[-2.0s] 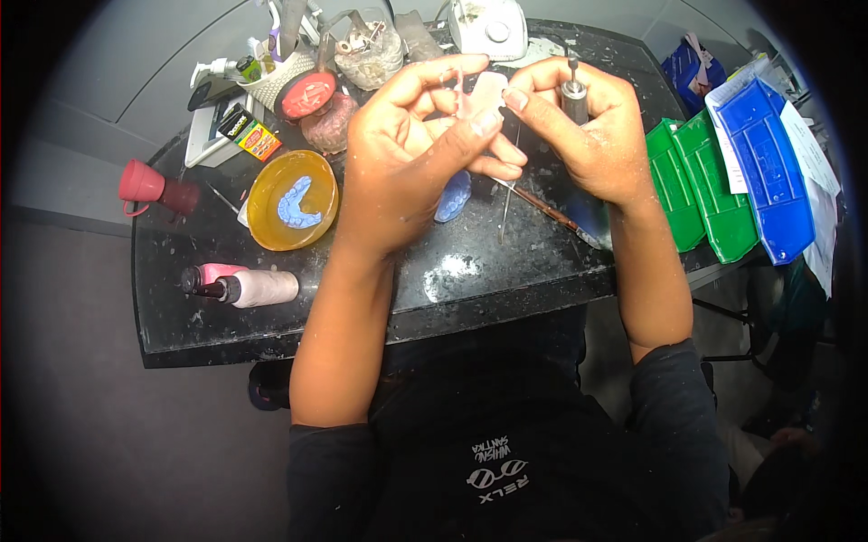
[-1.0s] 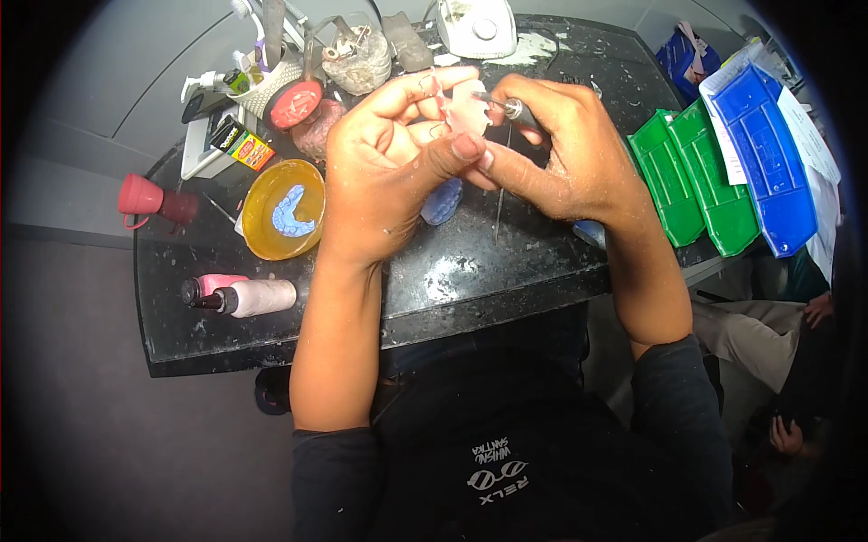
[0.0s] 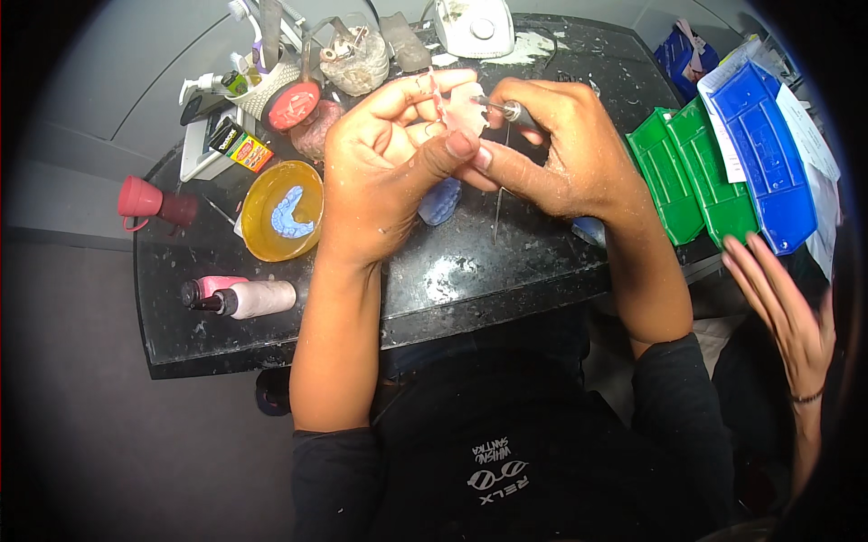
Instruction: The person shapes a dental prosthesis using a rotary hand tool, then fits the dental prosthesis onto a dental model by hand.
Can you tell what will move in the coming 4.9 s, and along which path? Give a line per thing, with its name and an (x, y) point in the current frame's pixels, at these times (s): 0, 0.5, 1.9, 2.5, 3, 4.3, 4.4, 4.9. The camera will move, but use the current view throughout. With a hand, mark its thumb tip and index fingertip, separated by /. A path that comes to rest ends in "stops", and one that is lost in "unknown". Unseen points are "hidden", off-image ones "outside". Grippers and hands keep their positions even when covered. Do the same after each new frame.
pink dental prosthesis: (461, 108) (459, 107) (456, 99) (461, 154) (464, 151) (470, 121) (471, 126) (464, 110)
rotary hand tool: (522, 118) (522, 118) (542, 113) (496, 159) (502, 158) (554, 117) (556, 115) (544, 115)
left hand: (476, 130)/(466, 75) (466, 121)/(465, 74) (468, 121)/(461, 76) (462, 136)/(473, 136) (461, 132)/(470, 131) (455, 126)/(456, 72) (469, 137)/(466, 76) (467, 132)/(450, 84)
right hand: (471, 158)/(510, 125) (470, 153)/(507, 126) (485, 148)/(519, 124) (453, 203)/(475, 160) (457, 200)/(485, 152) (495, 114)/(493, 103) (494, 109)/(492, 99) (479, 142)/(531, 125)

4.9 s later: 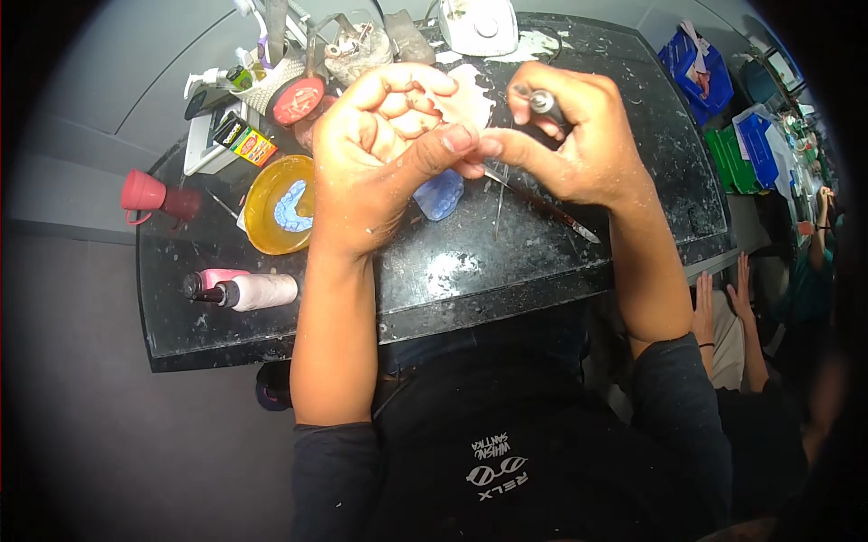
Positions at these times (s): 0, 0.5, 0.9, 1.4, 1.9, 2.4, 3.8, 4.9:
pink dental prosthesis: (465, 102) (468, 108) (471, 108) (471, 108) (458, 118) (457, 116) (465, 114) (464, 112)
rotary hand tool: (547, 108) (529, 116) (529, 115) (529, 115) (522, 119) (516, 122) (531, 120) (529, 120)
left hand: (468, 124)/(451, 77) (473, 130)/(451, 93) (474, 131)/(452, 94) (474, 130)/(453, 95) (461, 119)/(451, 118) (459, 129)/(447, 115) (472, 171)/(438, 101) (470, 161)/(437, 93)
right hand: (480, 135)/(534, 119) (472, 157)/(516, 127) (474, 154)/(515, 128) (476, 151)/(521, 126) (463, 165)/(506, 123) (462, 169)/(502, 125) (473, 173)/(508, 123) (467, 173)/(510, 129)

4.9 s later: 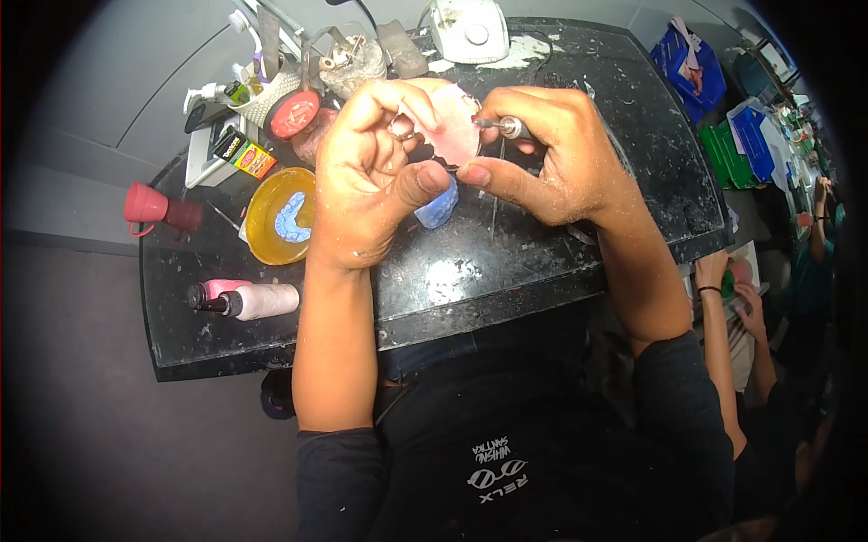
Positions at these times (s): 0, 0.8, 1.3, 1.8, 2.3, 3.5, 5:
pink dental prosthesis: (452, 125) (451, 123) (445, 114) (440, 107) (430, 103) (507, 74) (458, 125)
rotary hand tool: (517, 129) (516, 128) (516, 128) (555, 89) (527, 132) (545, 160) hidden
pale blue dental model with solid base: (437, 205) (437, 205) (437, 205) (437, 205) (437, 205) (447, 195) (453, 129)
right hand: (458, 182)/(499, 138) (458, 177)/(500, 138) (458, 176)/(502, 138) (510, 95)/(528, 93) (515, 141)/(527, 128) (513, 73)/(509, 63) (467, 107)/(466, 91)

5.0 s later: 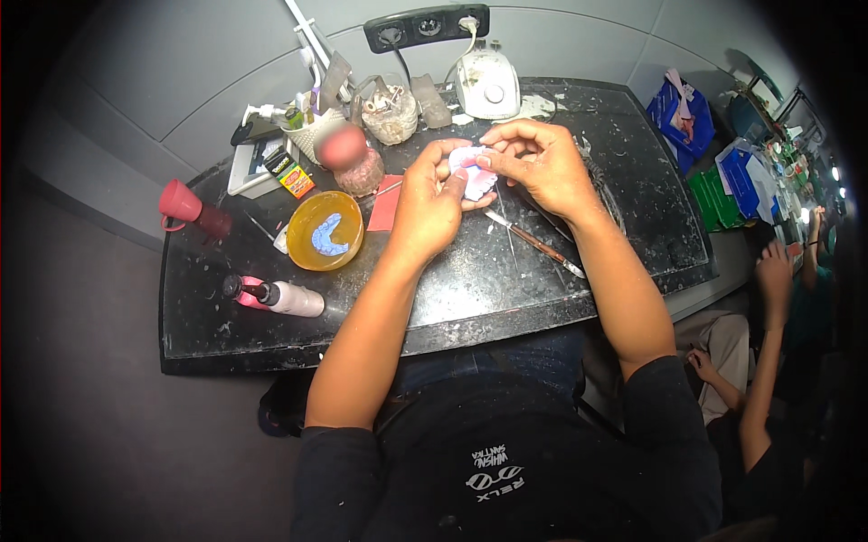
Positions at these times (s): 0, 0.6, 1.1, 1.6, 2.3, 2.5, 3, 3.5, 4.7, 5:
pink dental prosthesis: (475, 171) (469, 171) (468, 169) (471, 153) (475, 168) (476, 167) (474, 157) stops
pale blue dental model with solid base: (472, 172) (461, 166) (459, 164) (468, 151) (469, 163) (470, 161) stops
left hand: (465, 166)/(471, 143) (462, 151)/(460, 138) (460, 152)/(459, 145) (473, 156)/(466, 140) (467, 167)/(458, 152) (467, 165)/(461, 149) (473, 158)/(460, 150) (467, 160)/(455, 155) (464, 154)/(454, 141) (464, 152)/(452, 140)
right hand: (483, 157)/(483, 143) (477, 156)/(471, 146) (477, 153)/(481, 149) (485, 147)/(496, 146) (480, 165)/(472, 146) (480, 163)/(472, 147) (484, 152)/(480, 129) (480, 152)/(476, 131) stops

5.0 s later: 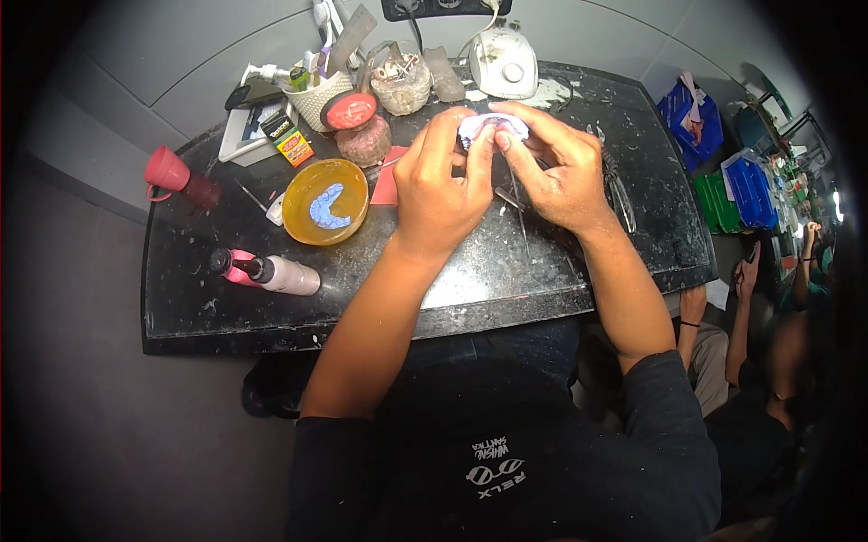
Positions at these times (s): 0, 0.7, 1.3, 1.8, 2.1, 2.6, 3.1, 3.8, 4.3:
pink dental prosthesis: (498, 134) (501, 138) (495, 139) (474, 144) (490, 125) hidden hidden hidden hidden
pale blue dental model with solid base: (492, 130) (497, 132) (490, 132) (470, 138) (496, 133) (503, 144) (510, 154) stops
left hand: (487, 127)/(475, 114) (490, 130)/(480, 110) (478, 132)/(469, 102) (470, 115)/(470, 99) (484, 126)/(488, 103) (503, 155)/(497, 133) (501, 161)/(502, 138) (500, 156)/(503, 134) (505, 161)/(509, 135)
right hand: (500, 136)/(499, 102) (508, 138)/(507, 106) (497, 149)/(498, 102) (491, 171)/(486, 116) (509, 143)/(515, 125) (509, 154)/(522, 117) (512, 162)/(520, 130) (509, 160)/(527, 129) (513, 159)/(527, 131)

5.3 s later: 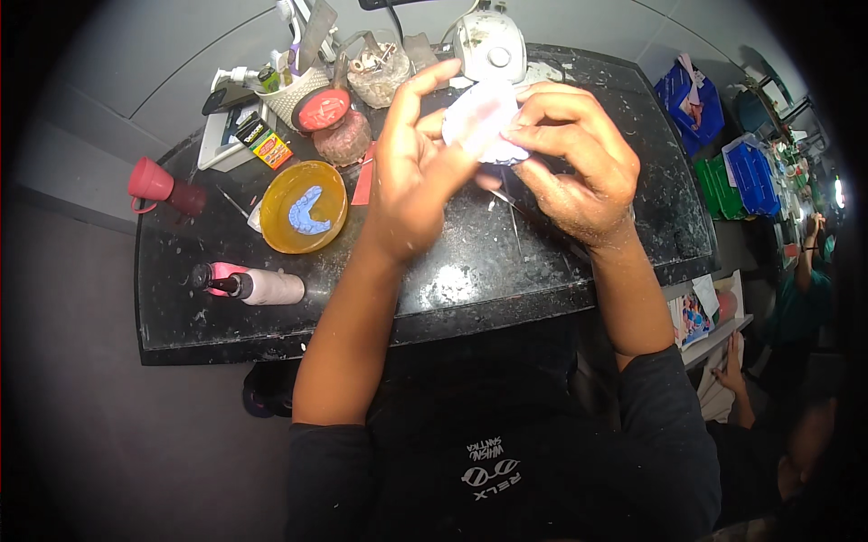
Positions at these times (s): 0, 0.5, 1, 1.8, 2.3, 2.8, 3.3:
pink dental prosthesis: (483, 125) (480, 126) (476, 141) (485, 138) (480, 150) (490, 144) (485, 156)
pale blue dental model with solid base: (484, 123) (478, 127) (484, 134) (484, 132) (480, 144) (488, 138) (485, 152)
left hand: (485, 140)/(470, 72) (473, 125)/(479, 82) (489, 135)/(491, 101) (480, 122)/(475, 107) (472, 126)/(476, 117) (476, 122)/(473, 108) (476, 129)/(471, 123)
right hand: (516, 151)/(518, 128) (517, 151)/(510, 132) (503, 133)/(504, 97) (495, 134)/(486, 113) (494, 136)/(475, 117) (507, 118)/(485, 100) (497, 142)/(484, 124)

